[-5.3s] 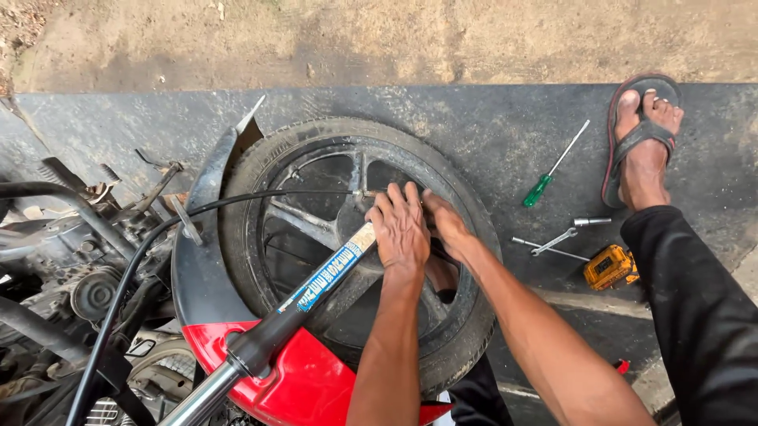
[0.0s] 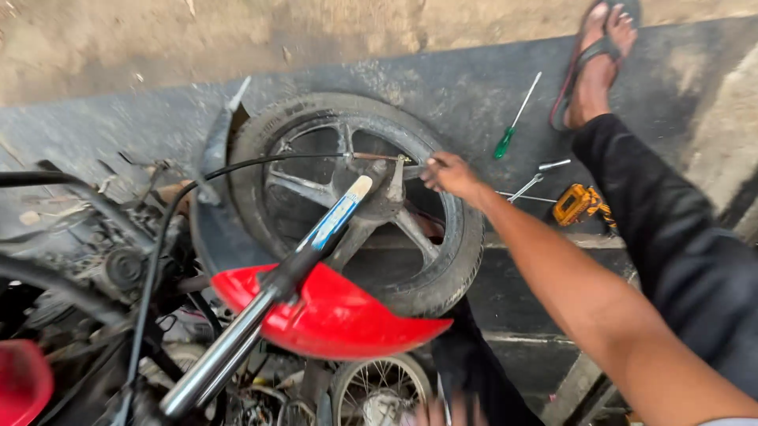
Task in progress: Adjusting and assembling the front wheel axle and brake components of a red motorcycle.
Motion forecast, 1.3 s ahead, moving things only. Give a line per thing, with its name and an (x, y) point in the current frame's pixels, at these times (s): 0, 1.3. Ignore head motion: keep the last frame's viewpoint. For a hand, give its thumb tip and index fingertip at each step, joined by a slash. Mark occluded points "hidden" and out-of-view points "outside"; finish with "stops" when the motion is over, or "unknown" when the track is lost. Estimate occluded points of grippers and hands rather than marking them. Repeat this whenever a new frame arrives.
small metal brake adjuster nut: (409, 160) (423, 156)
left hand: (469, 400)/(449, 391) (412, 162)/(405, 133)
right hand: (429, 161)/(425, 162) (427, 143)/(424, 160)

